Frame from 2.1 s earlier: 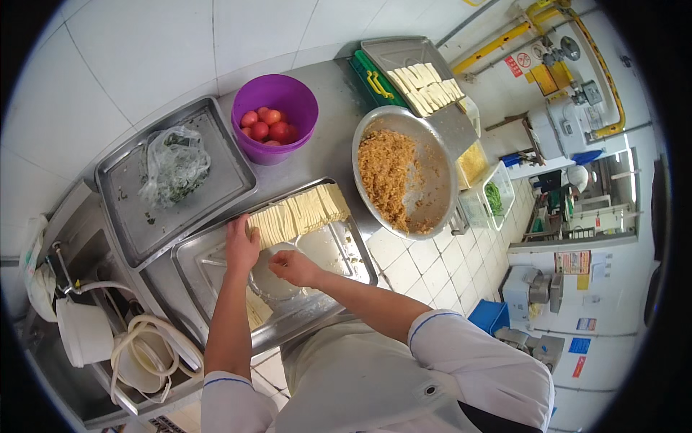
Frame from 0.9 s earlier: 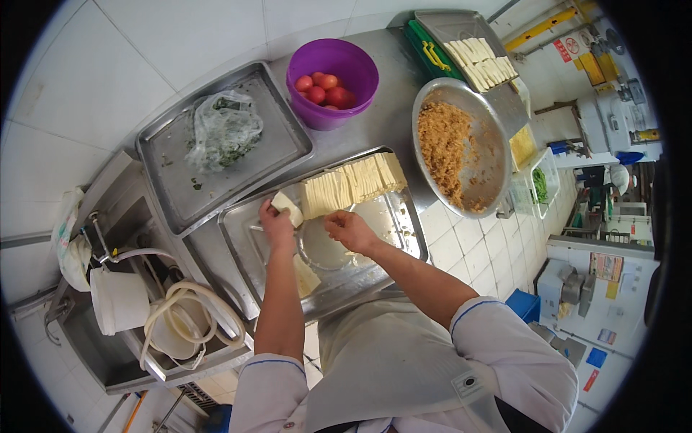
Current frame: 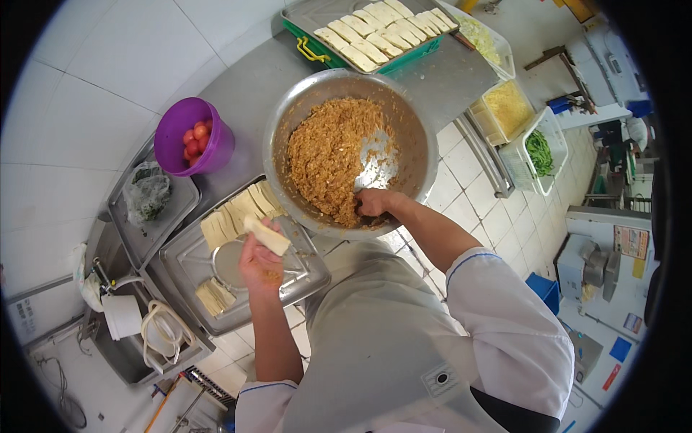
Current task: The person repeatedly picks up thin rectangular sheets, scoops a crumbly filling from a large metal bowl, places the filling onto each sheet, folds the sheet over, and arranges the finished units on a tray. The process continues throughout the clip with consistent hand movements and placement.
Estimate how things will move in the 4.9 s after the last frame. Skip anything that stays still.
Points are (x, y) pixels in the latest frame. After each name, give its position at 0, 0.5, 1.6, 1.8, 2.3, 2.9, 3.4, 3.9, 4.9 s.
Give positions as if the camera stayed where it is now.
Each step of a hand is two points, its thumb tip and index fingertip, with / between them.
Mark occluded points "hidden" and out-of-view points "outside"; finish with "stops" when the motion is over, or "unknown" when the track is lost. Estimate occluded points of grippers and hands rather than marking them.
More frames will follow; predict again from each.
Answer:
pale rectangular tofu slice: (267, 235) (310, 217) (325, 186) (313, 191) (314, 193) (322, 184) (329, 180) (314, 199) (334, 198)
left hand: (246, 234)/(254, 220) (296, 213)/(302, 202) (312, 181)/(313, 173) (299, 187)/(301, 179) (302, 191)/(302, 180) (315, 183)/(312, 169) (330, 183)/(316, 165) (304, 197)/(300, 186) (323, 191)/(325, 180)
right hand: (360, 211)/(359, 206) (365, 210)/(362, 208) (356, 182)/(350, 174) (352, 207)/(352, 201) (345, 195)/(345, 195) (353, 199)/(348, 190) (357, 184)/(355, 176) (347, 214)/(344, 211) (341, 191)/(340, 188)

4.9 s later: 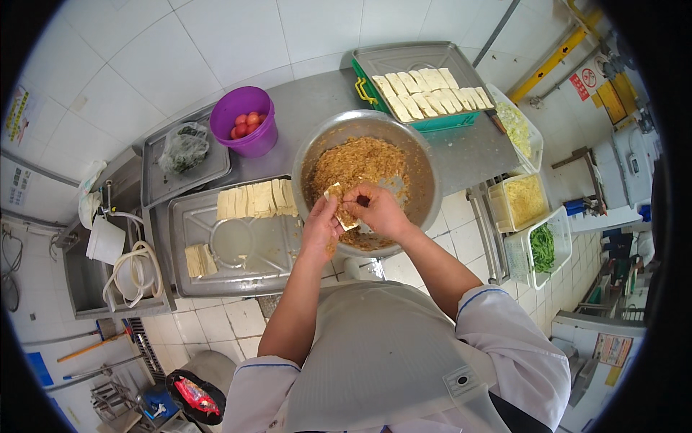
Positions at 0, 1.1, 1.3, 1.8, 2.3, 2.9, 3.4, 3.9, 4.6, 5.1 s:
pale rectangular tofu slice: (341, 207) (252, 250) (230, 265) (217, 259) (214, 253) (217, 249) (217, 248) (219, 228) (233, 218) (308, 219)
pale rectangular tofu slice: hidden hidden hidden hidden hidden hidden hidden (234, 194) (228, 213) (308, 217)
left hand: (334, 197)/(339, 191) (246, 250)/(246, 239) (224, 264)/(225, 254) (214, 259)/(216, 250) (211, 251)/(214, 242) (215, 249)/(217, 240) (214, 247)/(216, 238) (205, 228)/(219, 220) (221, 216)/(231, 208) (313, 226)/(310, 199)
right hand: (348, 203)/(349, 200) (305, 202)/(307, 195) (249, 205)/(251, 199) (240, 188)/(246, 179) (246, 187)/(255, 183) (252, 181)/(261, 179) (248, 189)/(256, 179) (237, 198)/(237, 183) (222, 206)/(225, 198) (309, 202)/(308, 186)

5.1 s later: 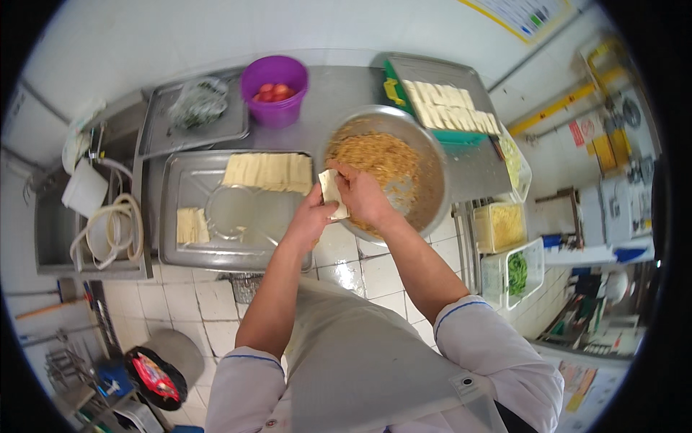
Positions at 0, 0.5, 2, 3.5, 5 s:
pale rectangular tofu slice: (332, 196) (436, 202) (456, 111) hidden hidden
pale rectangular tofu slice: (332, 194) (437, 200) (456, 111) hidden hidden
left hand: (337, 204)/(335, 177) (444, 210)/(442, 190) (473, 115)/(460, 117) (284, 280)/(284, 273) (243, 179)/(240, 171)
right hand: (339, 178)/(337, 163) (440, 193)/(431, 183) (460, 108)/(457, 101) (278, 170)/(274, 166) (254, 166)/(250, 162)

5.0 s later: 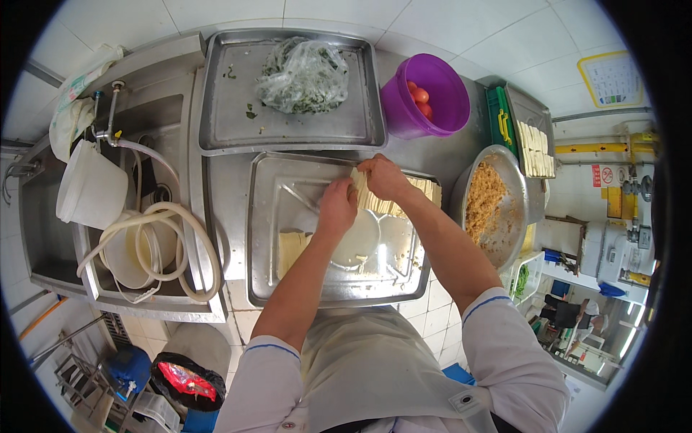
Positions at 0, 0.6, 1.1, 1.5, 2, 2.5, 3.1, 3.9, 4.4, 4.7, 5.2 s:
pale rectangular tofu slice: (358, 183) (351, 180) (334, 181) (404, 208) (471, 234) (488, 234) (499, 219) (477, 226) (480, 236) (490, 241) (509, 241)
left hand: (356, 193)/(350, 180) (357, 186)/(347, 171) (326, 183)/(327, 167) (399, 203)/(397, 182) (473, 227)/(469, 217) (489, 230)/(487, 218) (498, 214)/(498, 210) (479, 222)/(474, 211) (484, 228)/(476, 219) (497, 235)/(491, 223) (505, 229)/(503, 221)
right hand: (371, 178)/(361, 169) (361, 186)/(356, 183) (475, 206)/(470, 201) (464, 242)/(457, 234) (456, 256)/(451, 251) (495, 235)/(492, 229) (511, 252)/(517, 235) (448, 249)/(446, 241) (503, 238)/(500, 233) (510, 235)/(507, 232) (512, 256)/(523, 232)

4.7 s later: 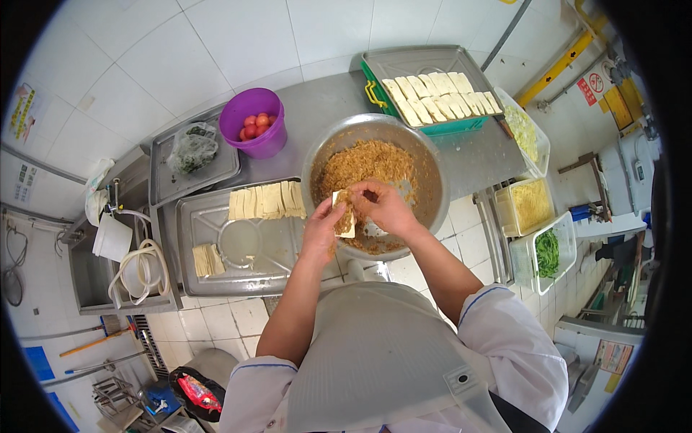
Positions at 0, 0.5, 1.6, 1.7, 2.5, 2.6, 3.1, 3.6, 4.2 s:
pale rectangular tofu slice: (344, 213) (341, 203) (337, 199) (336, 199) (314, 213) (288, 224) (225, 262) (239, 268) (219, 290)
left hand: (342, 204)/(344, 195) (315, 193)/(344, 187) (302, 198)/(343, 180) (302, 198)/(343, 181) (268, 219)/(303, 199) (248, 234)/(275, 213) (207, 275)/(218, 259) (220, 273)/(235, 260) (205, 302)/(216, 285)
right hand: (352, 198)/(351, 196) (346, 219)/(348, 186) (336, 215)/(345, 177) (336, 215)/(344, 177) (347, 195)/(353, 166) (337, 201)/(339, 183) (244, 188)/(252, 184) (221, 219)/(225, 216) (207, 252)/(212, 246)

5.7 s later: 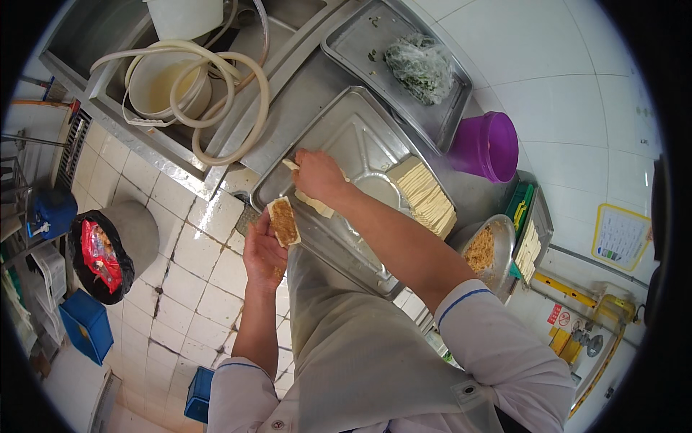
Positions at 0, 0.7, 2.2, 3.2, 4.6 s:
pale rectangular tofu slice: (283, 222) (280, 182) (277, 231) (334, 199) (480, 306)
pale tofu slice with rounded corners: (293, 166) (315, 191) (303, 163) stops
pale rectangular tofu slice: hidden hidden hidden (401, 157) (481, 305)
left hand: (246, 223)/(274, 207) (241, 185)/(272, 166) (246, 235)/(265, 214) (311, 194)/(327, 179) (483, 313)/(489, 297)
right hand: (299, 172)/(302, 163) (322, 185)/(315, 173) (372, 151)/(373, 148) (401, 161)/(408, 159) (492, 297)/(483, 285)

